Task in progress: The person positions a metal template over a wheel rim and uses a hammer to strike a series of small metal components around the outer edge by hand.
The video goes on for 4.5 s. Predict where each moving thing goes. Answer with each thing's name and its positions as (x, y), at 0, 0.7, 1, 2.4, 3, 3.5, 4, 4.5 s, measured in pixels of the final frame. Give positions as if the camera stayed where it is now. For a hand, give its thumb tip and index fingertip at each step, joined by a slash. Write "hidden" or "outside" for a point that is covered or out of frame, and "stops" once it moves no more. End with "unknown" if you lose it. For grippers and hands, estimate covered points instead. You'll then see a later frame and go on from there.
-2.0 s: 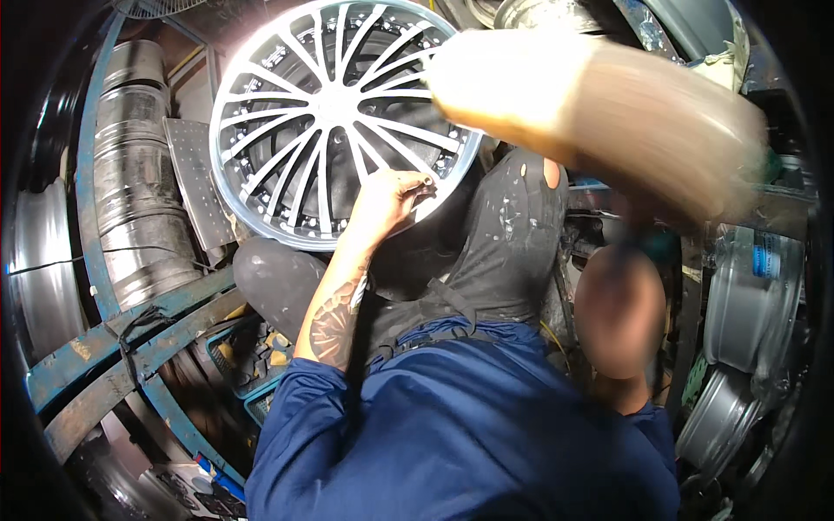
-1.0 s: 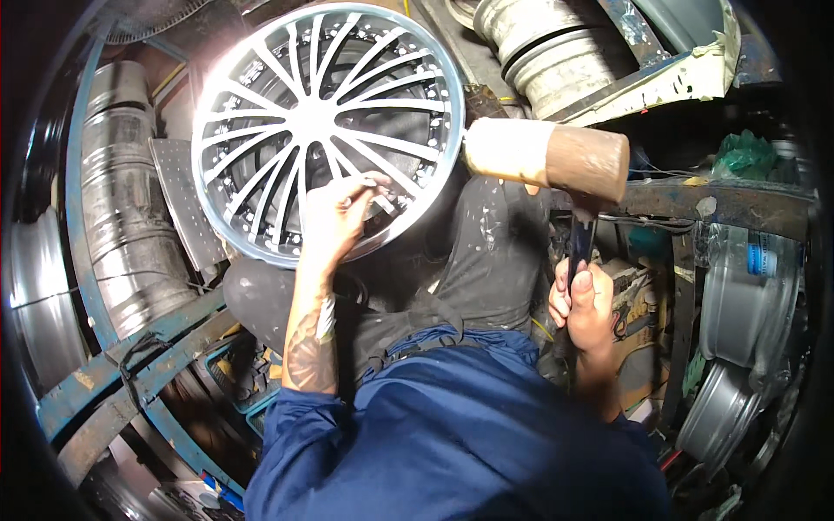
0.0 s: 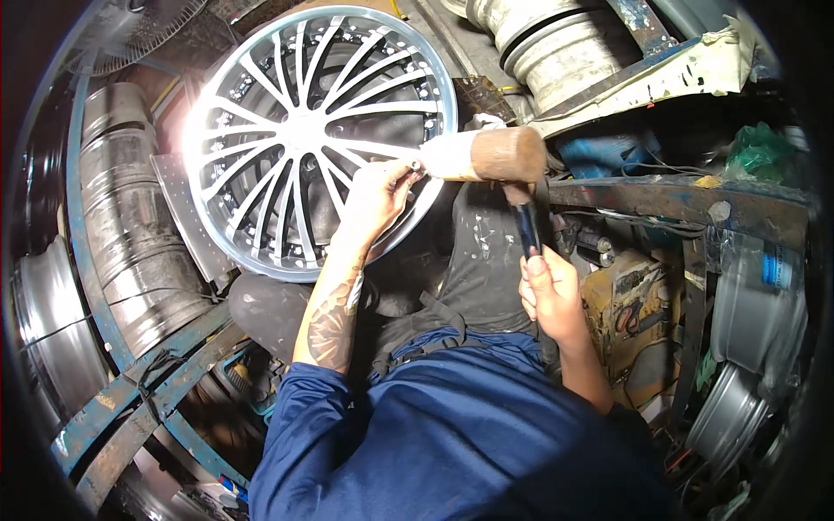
mallet with taped head and dark handle: (513, 176) (482, 175) (566, 164) (534, 180) (533, 179) (476, 116) (490, 71) (563, 61)
small metal socket punch: (416, 167) (417, 174) (419, 172) (414, 124) (416, 126) (426, 133) stops
left hand: (413, 173)/(418, 163) (410, 180)/(421, 166) (409, 177)/(421, 162) (419, 130)/(422, 122) (420, 132)/(424, 124) (421, 140)/(430, 128) stops
right hand: (529, 253)/(525, 275) (509, 255)/(526, 259) (534, 279)/(549, 282) (527, 256)/(526, 272) (525, 257)/(522, 270) (519, 220)/(528, 240) (546, 219)/(550, 226) (570, 221)/(566, 213)

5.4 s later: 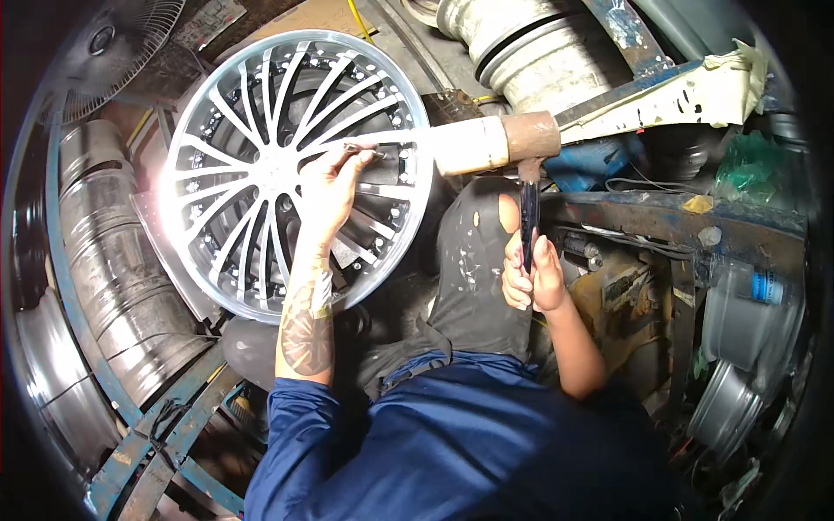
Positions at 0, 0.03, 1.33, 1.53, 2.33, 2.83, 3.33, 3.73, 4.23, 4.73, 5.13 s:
mallet with taped head and dark handle: (528, 155) (528, 152) (474, 97) (446, 117) (433, 136) (508, 122) (502, 109) (484, 111) outside (478, 4) (479, 102)
small metal socket punch: (353, 148) (357, 147) (403, 139) (400, 143) (363, 134) (337, 128) (378, 95) (383, 97) (399, 107) (397, 105) (379, 89)
left hand: (366, 153)/(370, 144) (369, 151)/(373, 142) (396, 147)/(405, 137) (393, 148)/(401, 141) (396, 149)/(406, 139) (351, 128)/(358, 118) (385, 102)/(387, 93) (388, 106)/(390, 95) (393, 114)/(399, 101) (389, 114)/(396, 99) (383, 110)/(387, 102)
right hand: (548, 234)/(517, 264) (548, 230)/(517, 261) (504, 226)/(516, 228) (502, 219)/(516, 228) (483, 215)/(496, 229) (534, 204)/(509, 234) (528, 195)/(505, 223) (512, 201)/(497, 226) (511, 176)/(520, 196) (491, 181)/(504, 192) (503, 190)/(500, 216)

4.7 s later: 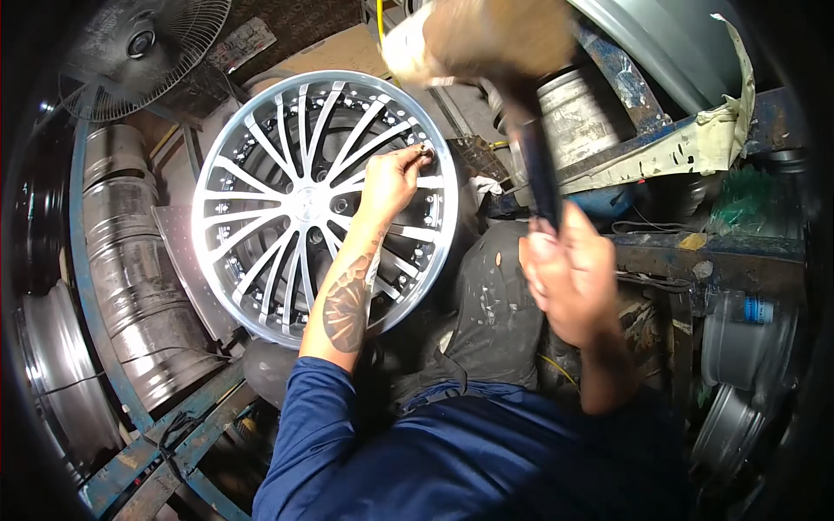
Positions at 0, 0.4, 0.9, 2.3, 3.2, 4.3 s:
mallet with taped head and dark handle: (511, 72) (503, 156) (511, 141) (426, 78) (501, 121) (402, 12)
small metal socket punch: (425, 151) (409, 135) (390, 116) (410, 123) (373, 100) (387, 102)
left hand: (417, 159)/(424, 146) (413, 156)/(416, 147) (398, 122)/(398, 115) (405, 130)/(409, 120) (380, 103)/(378, 99) (387, 109)/(388, 100)
right hand: (516, 229)/(525, 238) (522, 235)/(518, 258) (531, 222)/(514, 243) (473, 165)/(490, 182) (529, 195)/(509, 227) (463, 112)/(475, 135)

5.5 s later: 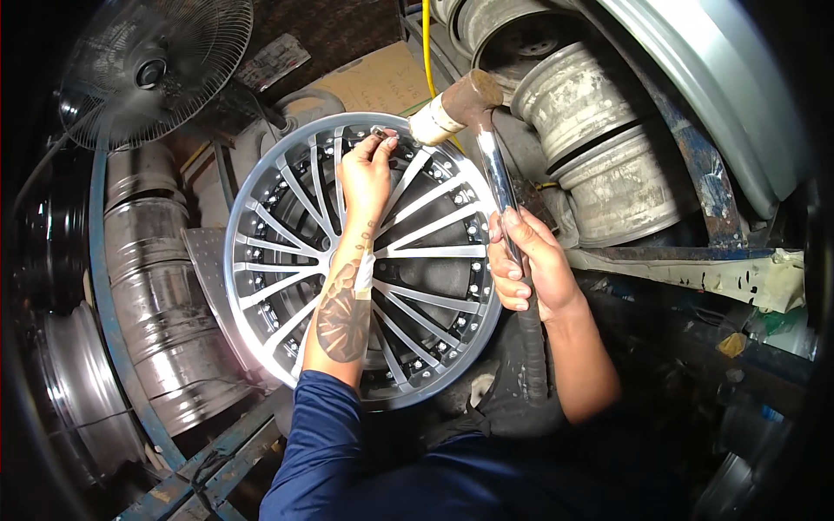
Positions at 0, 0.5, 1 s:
mallet with taped head and dark handle: (481, 126) (451, 126) (419, 107)
small metal socket punch: (382, 134) (403, 136) (406, 136)
left hand: (391, 138)/(389, 132) (407, 141)/(404, 132) (408, 139)/(407, 130)
right hand: (513, 207)/(500, 232) (493, 205)/(479, 229) (472, 161)/(472, 201)

